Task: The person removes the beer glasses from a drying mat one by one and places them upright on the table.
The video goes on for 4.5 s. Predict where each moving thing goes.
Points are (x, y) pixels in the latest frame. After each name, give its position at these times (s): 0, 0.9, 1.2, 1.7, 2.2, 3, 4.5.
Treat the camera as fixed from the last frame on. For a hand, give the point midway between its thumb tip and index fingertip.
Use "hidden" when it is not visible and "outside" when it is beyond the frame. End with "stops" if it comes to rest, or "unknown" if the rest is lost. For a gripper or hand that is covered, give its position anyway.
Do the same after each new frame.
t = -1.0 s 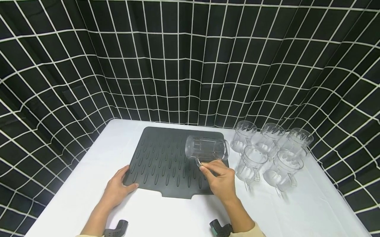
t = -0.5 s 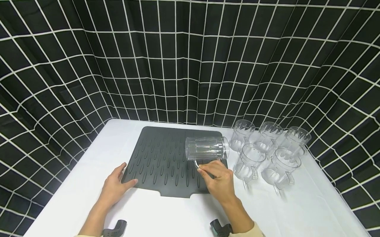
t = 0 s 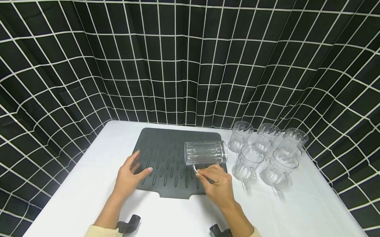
clear beer glass with handle: (205, 153) (199, 159) (197, 161) (195, 158) (193, 156) (196, 156) (260, 143)
left hand: (148, 159) (182, 158) (183, 160) (180, 159) (180, 160) (183, 165) (136, 159)
right hand: (201, 174) (196, 183) (194, 185) (220, 168) (211, 168) (202, 179) (270, 160)

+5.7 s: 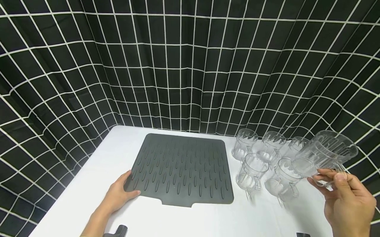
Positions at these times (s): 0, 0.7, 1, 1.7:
clear beer glass with handle: (324, 155) (344, 166) (334, 170) (318, 182)
right hand: (336, 174) (361, 185) (352, 190) (337, 197)

